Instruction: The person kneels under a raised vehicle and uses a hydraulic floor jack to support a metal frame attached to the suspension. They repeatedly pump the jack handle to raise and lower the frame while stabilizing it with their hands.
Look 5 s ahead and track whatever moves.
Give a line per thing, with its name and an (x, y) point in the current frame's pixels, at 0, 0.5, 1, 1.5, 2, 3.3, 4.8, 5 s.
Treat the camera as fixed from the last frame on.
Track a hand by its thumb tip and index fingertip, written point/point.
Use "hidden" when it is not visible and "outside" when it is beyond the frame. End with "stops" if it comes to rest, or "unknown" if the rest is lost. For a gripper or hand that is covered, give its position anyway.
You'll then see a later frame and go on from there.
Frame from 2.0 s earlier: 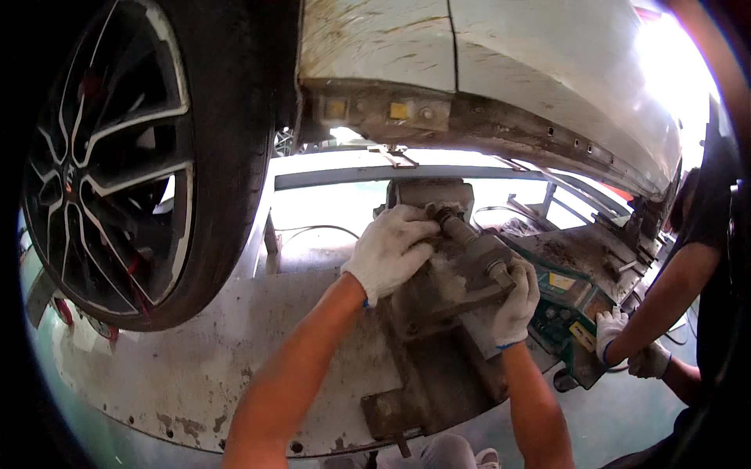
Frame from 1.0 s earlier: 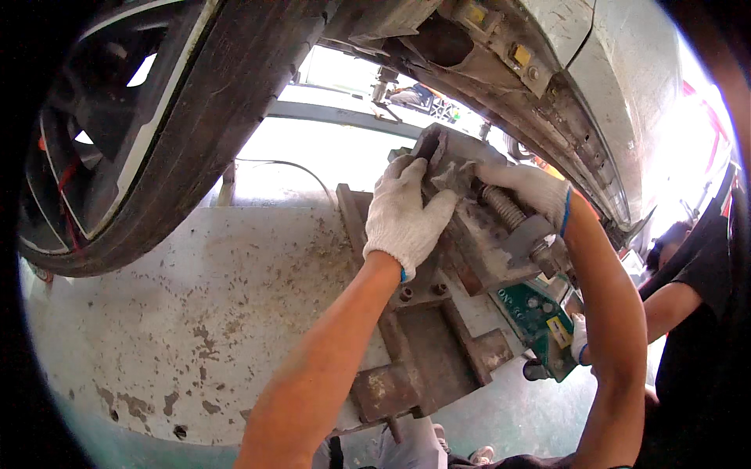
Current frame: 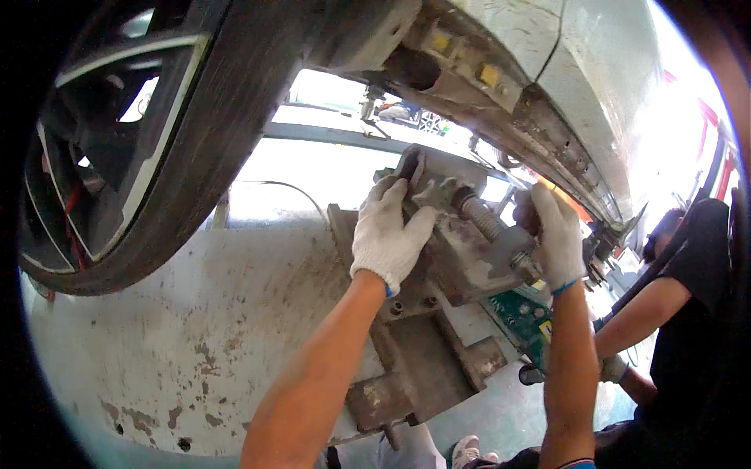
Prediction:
left hand: (430, 212)/(395, 183) (420, 211)/(389, 184) (420, 209)/(385, 183) (417, 206)/(385, 182) (414, 206)/(384, 182) (414, 206)/(382, 182) (396, 197)/(375, 176) (400, 197)/(374, 175)
right hand: (538, 185)/(521, 203) (514, 252)/(502, 240) (511, 252)/(498, 241) (508, 251)/(494, 239) (506, 253)/(492, 241) (513, 253)/(496, 240) (504, 250)/(488, 240) (504, 252)/(490, 243)

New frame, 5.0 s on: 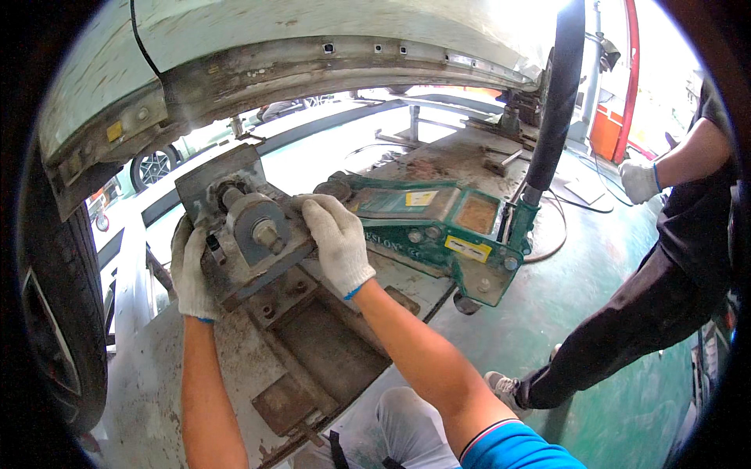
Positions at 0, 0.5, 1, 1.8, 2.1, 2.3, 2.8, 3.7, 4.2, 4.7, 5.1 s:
right hand: (311, 206)/(303, 204) (311, 206)/(302, 203) (498, 191)/(501, 188) (512, 170)/(512, 157) (464, 285)/(464, 272) (453, 297)/(453, 285) (452, 297)/(452, 287) (447, 298)/(447, 289) stops

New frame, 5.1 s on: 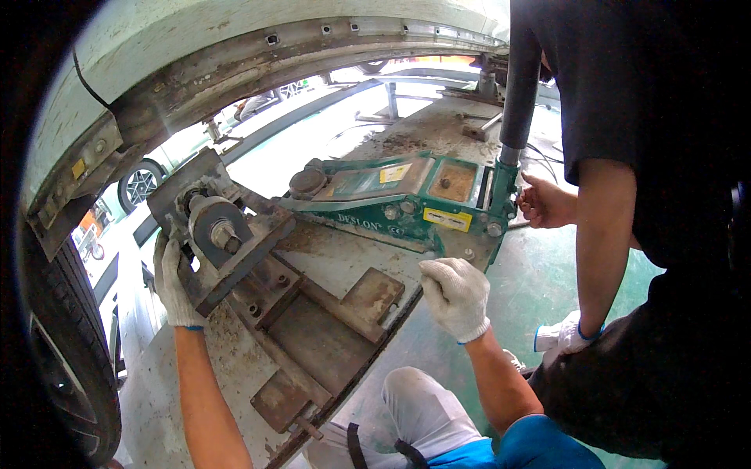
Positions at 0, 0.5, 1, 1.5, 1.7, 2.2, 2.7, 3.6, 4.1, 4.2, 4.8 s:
right hand: (430, 276)/(427, 268) (429, 276)/(427, 268) (429, 276)/(427, 267) (431, 275)/(429, 266) (430, 276)/(428, 266) (427, 275)/(426, 265) (430, 275)/(427, 266) (430, 276)/(426, 267) (431, 273)/(428, 265) (436, 274)/(434, 262) (490, 160)/(513, 157)

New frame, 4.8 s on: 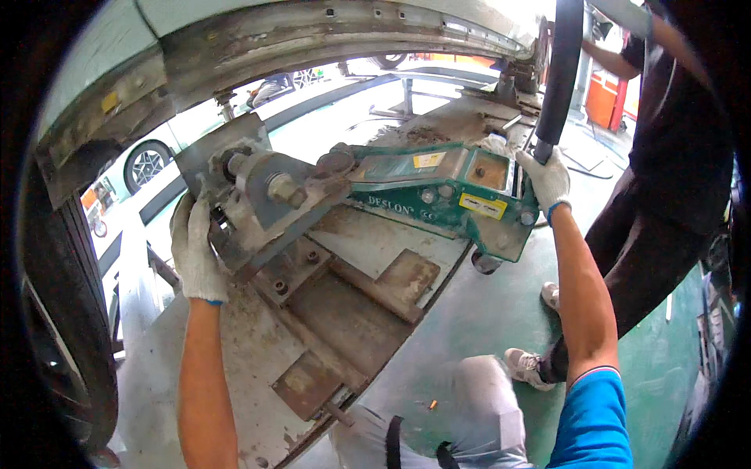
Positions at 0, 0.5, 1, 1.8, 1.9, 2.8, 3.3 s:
green hydraulic floor jack: (432, 188) (435, 181) (442, 182) (454, 185) (449, 183) (451, 180) (454, 187)
left hand: (195, 202)/(192, 194) (168, 219)/(164, 227) (381, 223)/(367, 217) (367, 195)/(359, 202) (355, 189)/(358, 199) (360, 186)/(366, 193) (354, 192)/(358, 200)
right hand: (519, 152)/(537, 153) (545, 219)/(555, 205) (517, 247)/(509, 258) (549, 229)/(543, 250) (545, 227)/(540, 247) (551, 237)/(546, 237) (547, 218)/(537, 226)

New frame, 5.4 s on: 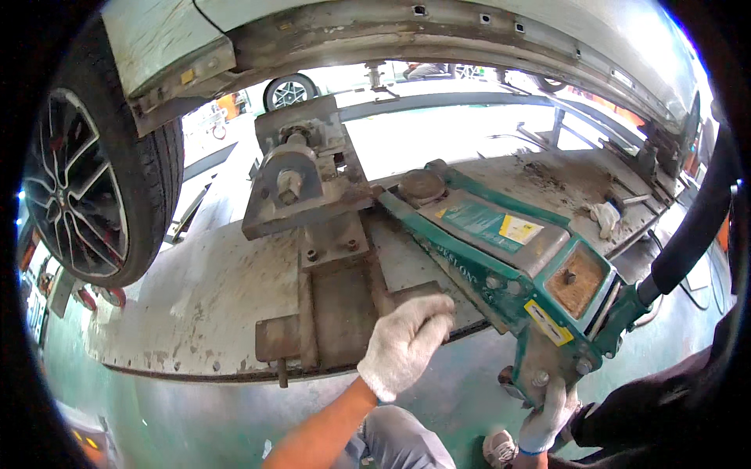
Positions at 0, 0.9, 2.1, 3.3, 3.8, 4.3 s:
left hand: (440, 321)/(445, 311) (437, 406)/(433, 401) (424, 411)/(416, 404) (421, 408)/(420, 406) (426, 414)/(421, 412) (433, 428)/(430, 419)
right hand: (562, 380)/(558, 367) (529, 414)/(527, 427) (545, 395)/(528, 410) (562, 395)/(543, 407) (559, 395)/(539, 407) (554, 401)/(535, 408)

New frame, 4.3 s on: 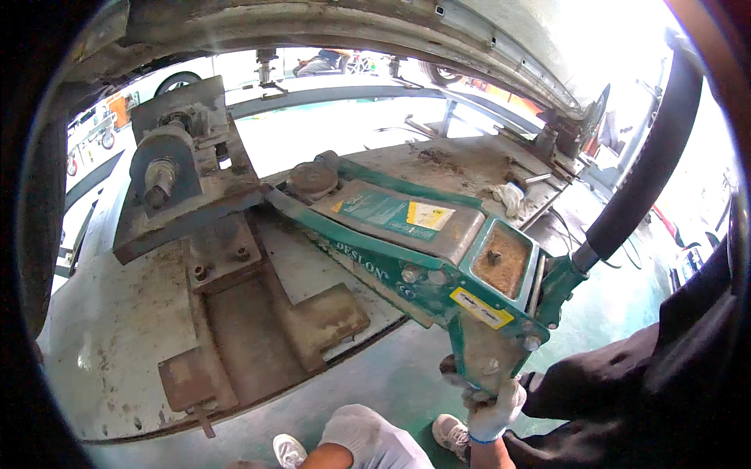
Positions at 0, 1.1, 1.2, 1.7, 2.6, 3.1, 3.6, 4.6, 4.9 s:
green hydraulic floor jack: (421, 249) (423, 249) (422, 249) (419, 244) (426, 222) stops
left hand: (380, 435)/(373, 426) (375, 438)/(369, 431) (375, 438)/(368, 432) (378, 437)/(369, 432) (310, 259)/(315, 230) (282, 237)/(286, 207) (281, 234)/(286, 205) stops
right hand: (504, 381)/(484, 392) (511, 381)/(485, 398) (504, 385)/(481, 399) (521, 379)/(489, 401) (518, 374)/(488, 388) (522, 381)/(487, 398) (529, 377)/(491, 391) (508, 377)/(478, 392) (508, 378)/(480, 390)

